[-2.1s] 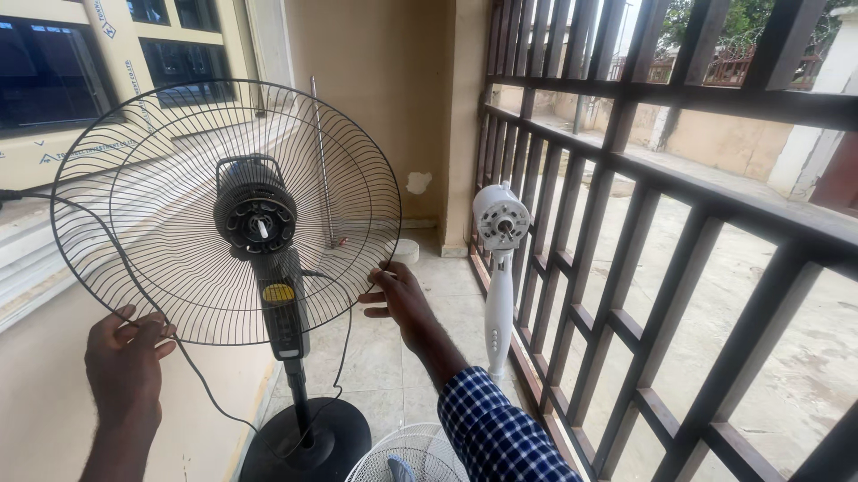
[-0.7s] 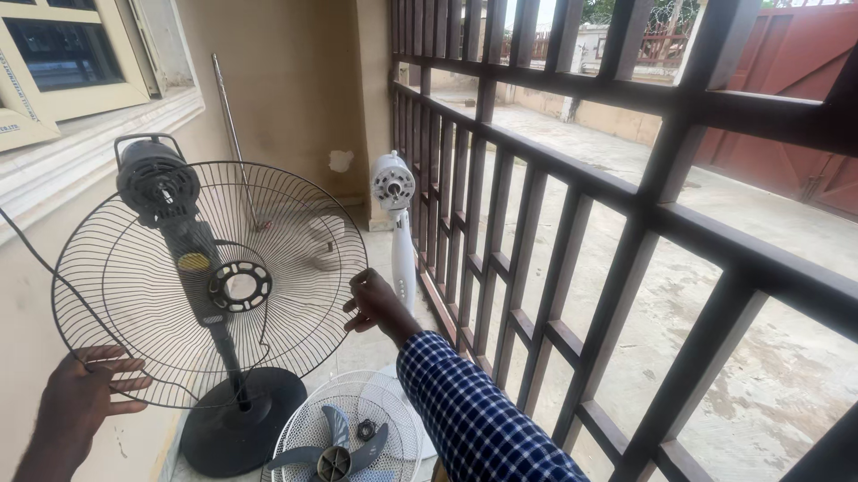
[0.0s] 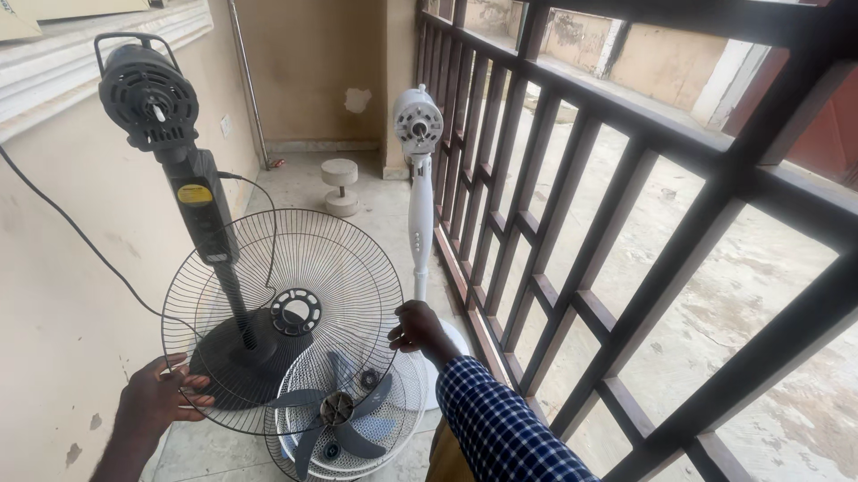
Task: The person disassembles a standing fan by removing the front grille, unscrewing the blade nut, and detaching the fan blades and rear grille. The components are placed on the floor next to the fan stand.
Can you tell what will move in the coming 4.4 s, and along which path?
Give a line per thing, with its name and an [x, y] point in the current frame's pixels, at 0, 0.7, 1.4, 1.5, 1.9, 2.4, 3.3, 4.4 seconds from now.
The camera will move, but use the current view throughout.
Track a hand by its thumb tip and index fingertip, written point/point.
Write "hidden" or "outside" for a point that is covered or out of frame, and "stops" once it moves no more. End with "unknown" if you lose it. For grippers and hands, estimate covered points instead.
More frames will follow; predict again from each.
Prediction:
black wire fan grille: [284, 319] [316, 338] [328, 347] [328, 348] [331, 351] [338, 362] [324, 364] [324, 364]
left hand: [182, 364]/[187, 362] [233, 388]/[233, 383] [254, 411]/[249, 396] [259, 415]/[251, 401] [268, 422]/[263, 406] [284, 429]/[271, 415] [297, 380]/[296, 389] [249, 356]/[254, 367]
right hand: [405, 308]/[396, 309] [407, 345]/[402, 346] [403, 368]/[405, 375] [402, 370]/[405, 378] [402, 375]/[407, 383] [401, 376]/[405, 385] [387, 359]/[391, 366] [360, 340]/[367, 350]

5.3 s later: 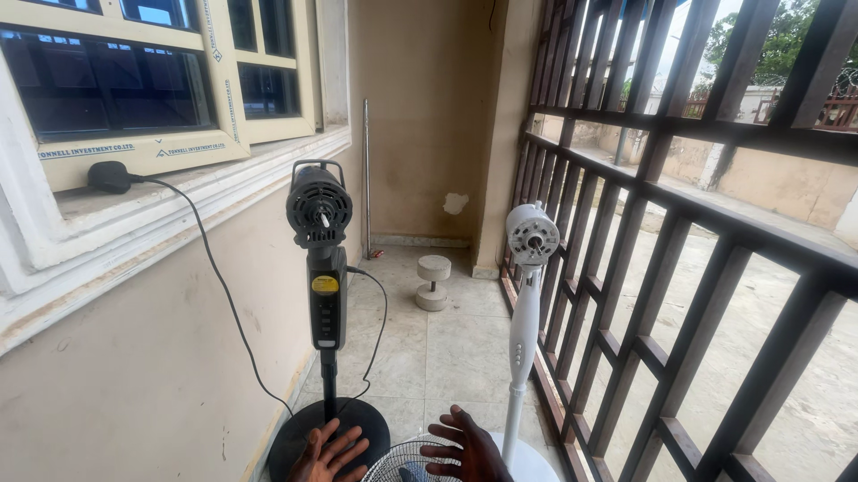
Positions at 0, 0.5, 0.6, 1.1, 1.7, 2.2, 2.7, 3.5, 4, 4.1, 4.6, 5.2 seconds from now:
black standing fan with motor head: [322, 241] [322, 241] [322, 241] [322, 241] [322, 241] [322, 241] [322, 241] [307, 245] [314, 256] [313, 254] [304, 237] [289, 259]
left hand: [314, 419]/[333, 423] [302, 422]/[331, 413] [298, 419]/[331, 409] [296, 394]/[334, 389] [293, 307]/[319, 307] [296, 255]/[310, 254] [307, 253]/[308, 249] [299, 258]/[308, 249] [314, 266]/[314, 257] [313, 263]/[314, 254] [304, 257]/[304, 242] [282, 262]/[291, 260]
right hand: [455, 399]/[447, 422] [439, 372]/[420, 387] [436, 364]/[416, 377] [444, 340]/[421, 351] [417, 303]/[396, 309] [395, 248]/[390, 244] [354, 258]/[356, 244] [350, 270]/[358, 254] [347, 271]/[348, 254] [348, 270]/[346, 252] [346, 266]/[339, 252] [347, 285]/[350, 265]

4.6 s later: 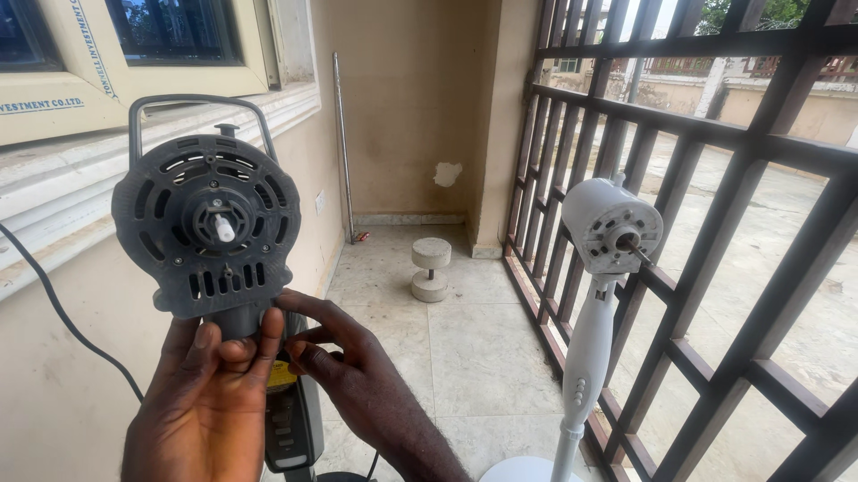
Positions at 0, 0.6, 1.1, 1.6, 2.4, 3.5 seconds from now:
black standing fan with motor head: [221, 268] [203, 306] [204, 316] [269, 288] [279, 285] [287, 274]
black power cable: [386, 357] [386, 357] [313, 354] [346, 345] [359, 351] [352, 334]
left hand: [206, 330]/[214, 287] [168, 335]/[198, 316] [163, 369]/[180, 358] [239, 352]/[244, 324] [298, 370]/[249, 322] [318, 380]/[269, 324]
right hand: [302, 335]/[289, 299] [310, 359]/[313, 314] [316, 363]/[314, 360] [328, 351]/[330, 327] [343, 353]/[345, 348] [350, 347]/[353, 337]

